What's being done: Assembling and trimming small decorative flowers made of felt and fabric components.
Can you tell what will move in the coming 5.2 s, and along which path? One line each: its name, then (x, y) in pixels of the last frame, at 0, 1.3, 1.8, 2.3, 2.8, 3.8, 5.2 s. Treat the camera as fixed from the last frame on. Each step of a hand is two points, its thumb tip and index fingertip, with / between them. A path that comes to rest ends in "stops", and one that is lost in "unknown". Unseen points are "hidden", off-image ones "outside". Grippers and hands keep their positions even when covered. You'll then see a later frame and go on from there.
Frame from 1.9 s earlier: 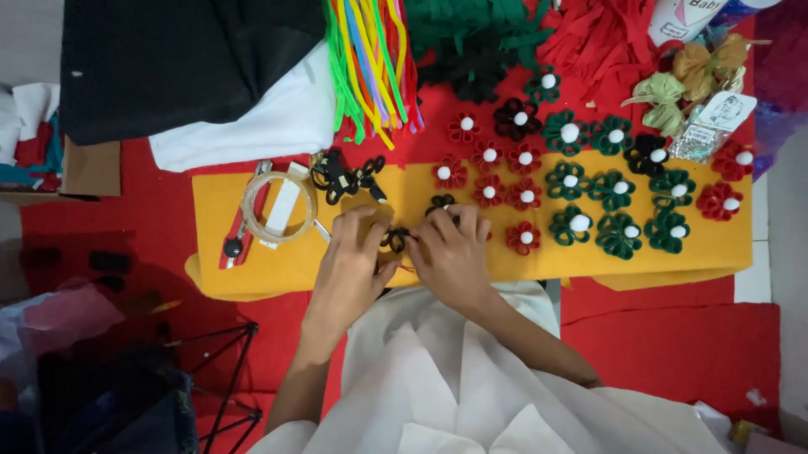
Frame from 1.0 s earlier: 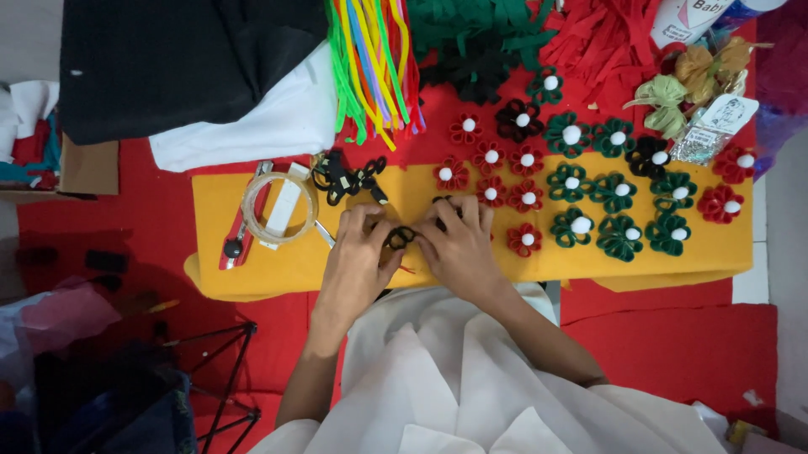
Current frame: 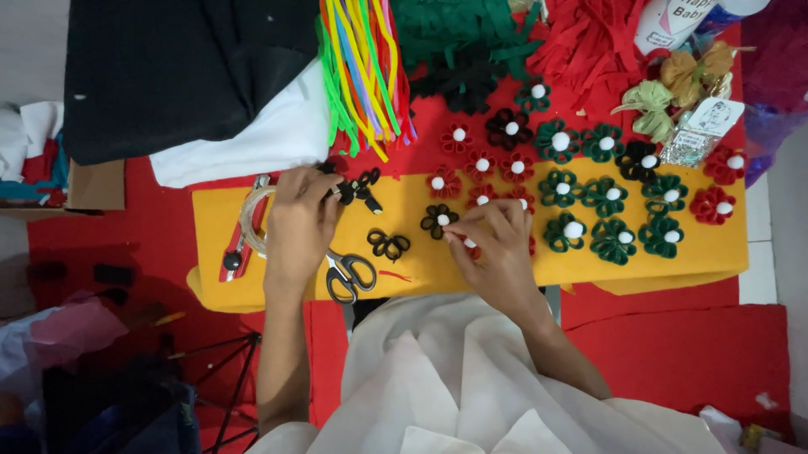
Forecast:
black felt petal loop: (343, 192) (393, 225) (399, 230) (401, 233) (414, 224) (394, 234) (383, 232)
left hand: (331, 195)/(340, 182) (380, 229)/(382, 236) (388, 234)/(395, 234) (402, 235)/(404, 240) (397, 245)/(401, 208) (393, 233)/(381, 202) (380, 223)/(385, 220)
right hand: (449, 232)/(444, 232) (411, 225)/(407, 221) (417, 230)/(415, 227) (417, 231)/(417, 225) (436, 224)/(432, 226) (411, 235)/(413, 233) (445, 222)/(444, 216)

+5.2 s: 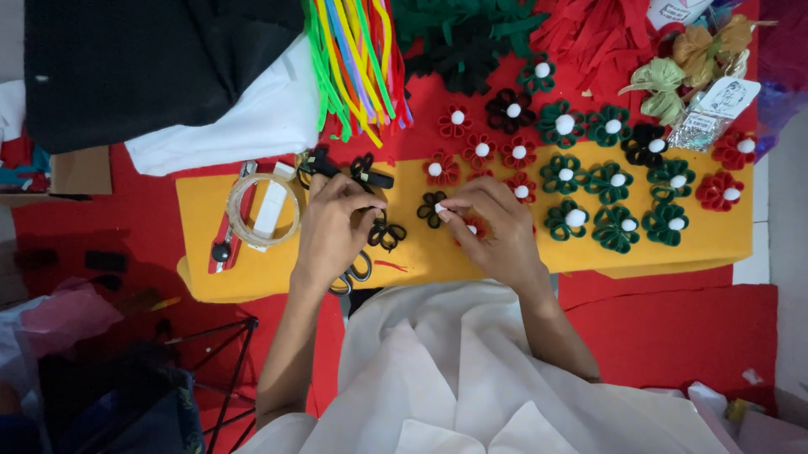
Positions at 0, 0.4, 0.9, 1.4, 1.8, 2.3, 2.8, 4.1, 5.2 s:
black felt petal loop: hidden hidden hidden hidden hidden hidden hidden (383, 177) (428, 169)
black felt petal loop: hidden hidden (364, 198) (360, 197) (360, 197) (360, 197) (360, 197) (357, 184) (356, 174)
left hand: (376, 210)/(381, 207) (359, 203)/(371, 200) (352, 197)/(367, 189) (326, 177)/(331, 172) (296, 173)/(301, 160) (307, 154)/(310, 156) (316, 174)/(307, 180) (375, 184)/(378, 155) (349, 178)/(352, 164)
right hand: (444, 209)/(443, 204) (447, 209)/(446, 205) (448, 207)/(449, 205) (450, 207)/(450, 205) (457, 208)/(455, 206) (453, 211)/(452, 210) (455, 216)/(452, 212) (406, 163)/(404, 171) (453, 161)/(454, 166)

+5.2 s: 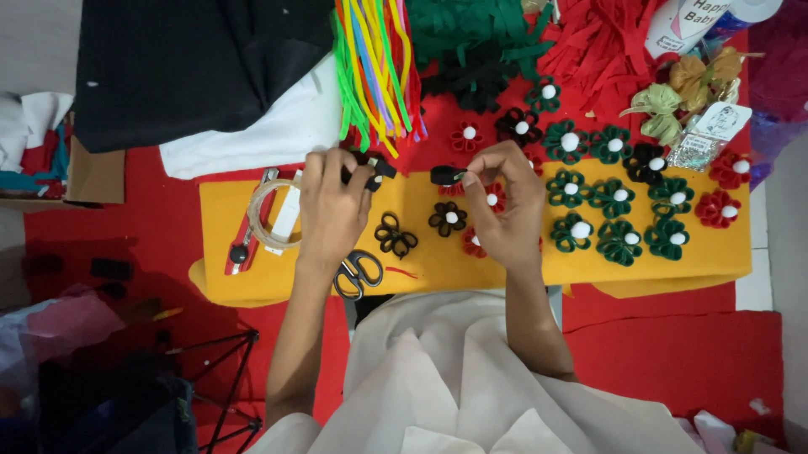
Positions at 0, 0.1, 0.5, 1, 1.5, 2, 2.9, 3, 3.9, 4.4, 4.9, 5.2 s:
black felt petal loop: (443, 175) (442, 176) (431, 199) (409, 208) (403, 216) (409, 219) (411, 221) (410, 223) (410, 224) (410, 225) (411, 213) (411, 213)
left hand: (365, 186)/(368, 172) (353, 196)/(362, 176) (416, 233)/(404, 183) (406, 210)/(398, 185) (408, 211)/(386, 149) (407, 209)/(385, 142) (396, 264)/(385, 207) (396, 264)/(387, 209) (417, 251)/(391, 206) (410, 260)/(390, 205) (327, 260)/(338, 247) (333, 264)/(333, 249)
right hand: (467, 168)/(469, 172) (466, 170)/(465, 174) (458, 191)/(456, 194) (432, 218)/(430, 216) (426, 201)/(412, 186) (419, 215)/(413, 209) (423, 226)/(422, 215) (422, 226)/(422, 218) (415, 218)/(421, 214) (415, 221)/(424, 218) unknown

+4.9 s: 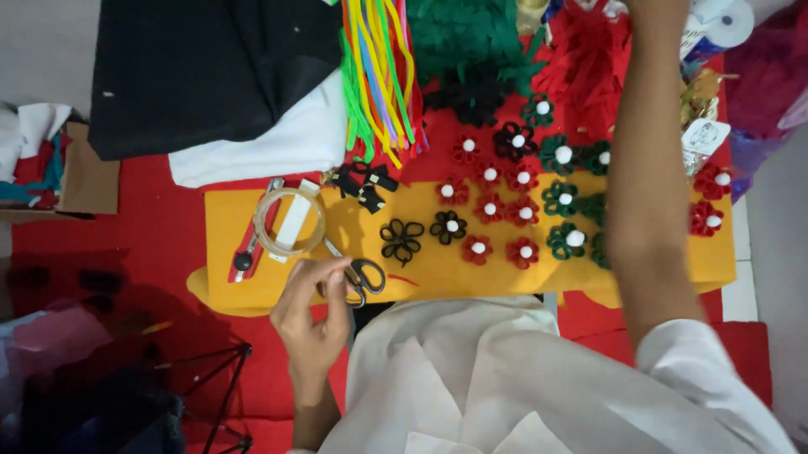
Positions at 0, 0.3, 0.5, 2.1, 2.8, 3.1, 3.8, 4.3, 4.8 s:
left hand: (337, 272)/(347, 259) (342, 276)/(341, 261) (349, 273)/(348, 255) (364, 272)/(359, 247) (393, 269)/(385, 218) (393, 265)/(388, 219) (383, 261)/(391, 230) (392, 272)/(391, 224) (399, 268)/(394, 225)

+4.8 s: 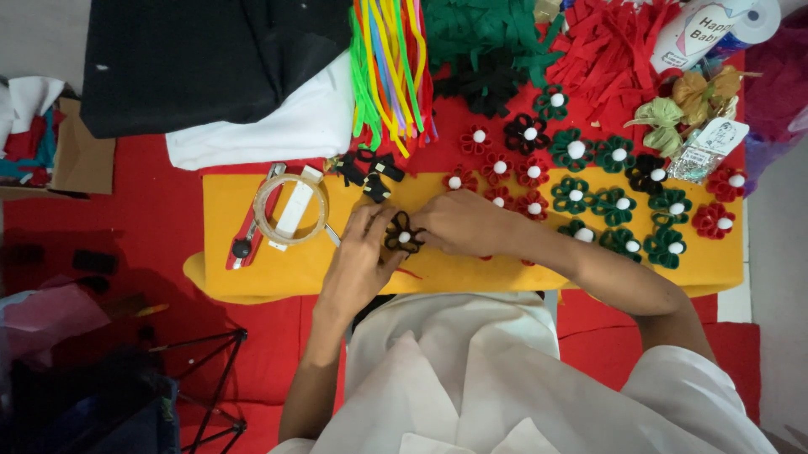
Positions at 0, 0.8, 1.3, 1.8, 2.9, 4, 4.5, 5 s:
left hand: (400, 255)/(395, 210) (387, 255)/(392, 210) (404, 238)/(401, 232) (381, 249)/(386, 214) (387, 253)/(395, 208) (410, 263)/(397, 206) (413, 256)/(400, 203) (403, 259)/(398, 204)
right hand: (421, 231)/(433, 235) (418, 231)/(432, 229) (447, 209)/(452, 207) (445, 216)/(447, 213) (431, 249)/(438, 242) (437, 239)/(448, 233) (448, 232)/(451, 229) (415, 252)/(415, 252)

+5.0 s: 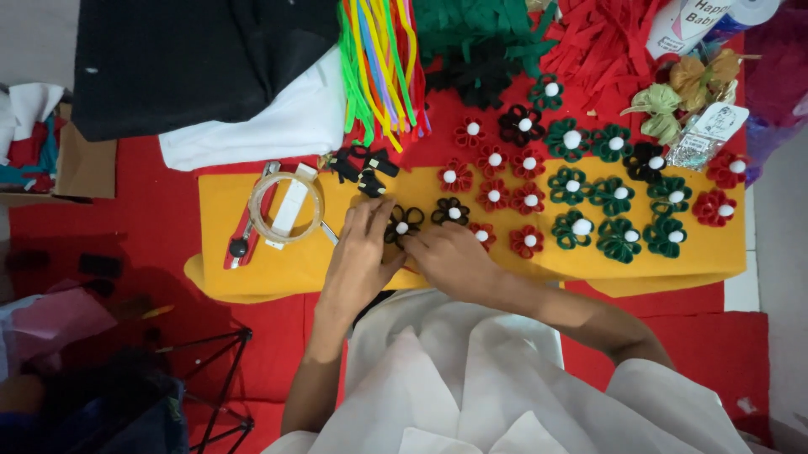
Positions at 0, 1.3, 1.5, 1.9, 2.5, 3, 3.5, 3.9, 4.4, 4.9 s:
left hand: (399, 256)/(392, 201) (419, 250)/(411, 209) (422, 248)/(413, 218) (419, 246)/(410, 220) (392, 235)/(387, 216) (387, 232)/(384, 215) (399, 237)/(393, 219) (404, 235)/(399, 216) (429, 207)/(428, 173) (436, 190)/(446, 157)
right hand: (410, 248)/(411, 248) (519, 238)/(500, 234) (527, 236)/(508, 233) (550, 232)/(533, 229) (558, 225)/(533, 211) (502, 197)/(498, 182) (490, 181)/(462, 171) stops

